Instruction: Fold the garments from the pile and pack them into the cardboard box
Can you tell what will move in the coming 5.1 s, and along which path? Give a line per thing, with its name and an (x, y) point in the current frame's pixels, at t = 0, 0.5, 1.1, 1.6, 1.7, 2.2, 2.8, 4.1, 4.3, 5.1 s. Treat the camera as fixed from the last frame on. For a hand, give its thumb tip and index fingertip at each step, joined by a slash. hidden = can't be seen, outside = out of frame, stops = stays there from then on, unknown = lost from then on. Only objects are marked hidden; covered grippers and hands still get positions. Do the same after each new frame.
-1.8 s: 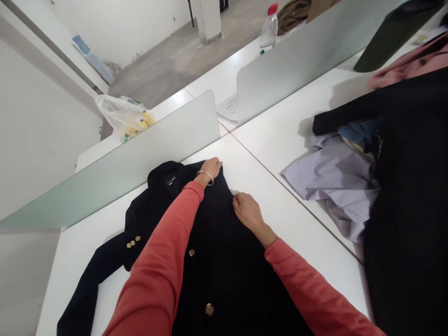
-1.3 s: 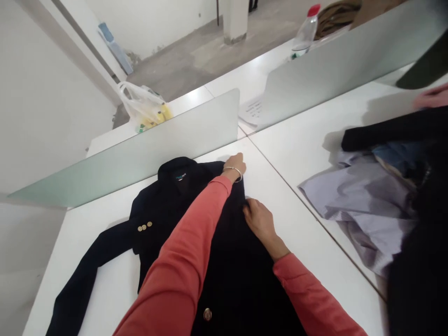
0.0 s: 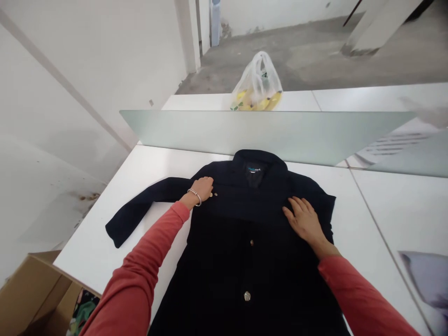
navy blazer with gold buttons: (251, 247) (251, 245) (252, 248) (243, 255) (241, 256) (233, 256) (245, 250) (234, 242) stops
left hand: (212, 187)/(212, 186) (217, 179)/(217, 179) (179, 187)/(181, 192) (142, 199)/(144, 201) (141, 196)/(141, 199) (139, 171)/(141, 182) (207, 213)/(212, 206) (193, 205)/(193, 203) (193, 204)/(193, 203) (191, 203)/(194, 198)
right hand: (284, 208)/(288, 199) (313, 200)/(318, 196) (295, 205)/(306, 197) (233, 207)/(235, 197) (230, 206)/(233, 198) (212, 207)/(216, 197) (300, 226)/(297, 219) (201, 175)/(207, 181) (200, 178)/(203, 181) (201, 170)/(206, 171)

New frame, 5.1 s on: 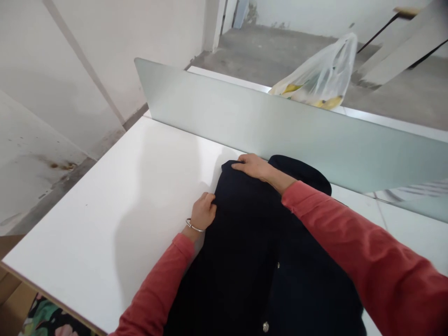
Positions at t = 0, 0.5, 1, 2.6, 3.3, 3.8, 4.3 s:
navy blazer with gold buttons: (274, 266) (274, 263) (274, 267) (263, 264) (266, 264) (264, 263) (277, 283)
left hand: (210, 205)/(216, 201) (213, 204)/(221, 194) (224, 193)/(227, 187) (240, 210)/(239, 188) (249, 192)/(241, 173) unknown
right hand: (230, 167)/(236, 170) (223, 165)/(227, 167) (238, 161)/(235, 163) unknown

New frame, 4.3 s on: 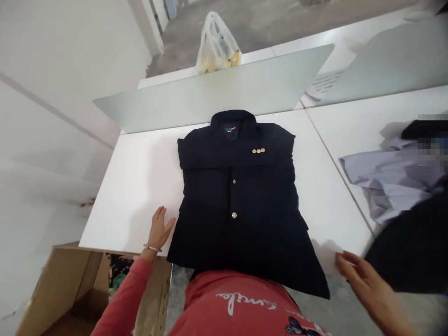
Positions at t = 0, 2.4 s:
navy blazer with gold buttons: (235, 194) (247, 183)
left hand: (173, 217)/(167, 207) (158, 170)/(157, 167)
right hand: (334, 258)/(335, 254) (365, 152)/(373, 148)

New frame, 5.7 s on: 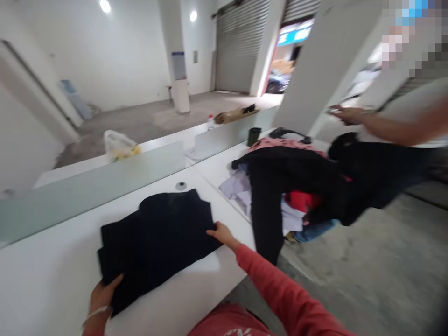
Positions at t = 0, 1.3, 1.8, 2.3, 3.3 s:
navy blazer with gold buttons: (160, 245) (174, 241) (144, 313) outside outside
left hand: (119, 267)/(115, 269) (115, 282)/(113, 277) outside unknown
right hand: (207, 233)/(212, 229) (205, 223)/(204, 220) unknown

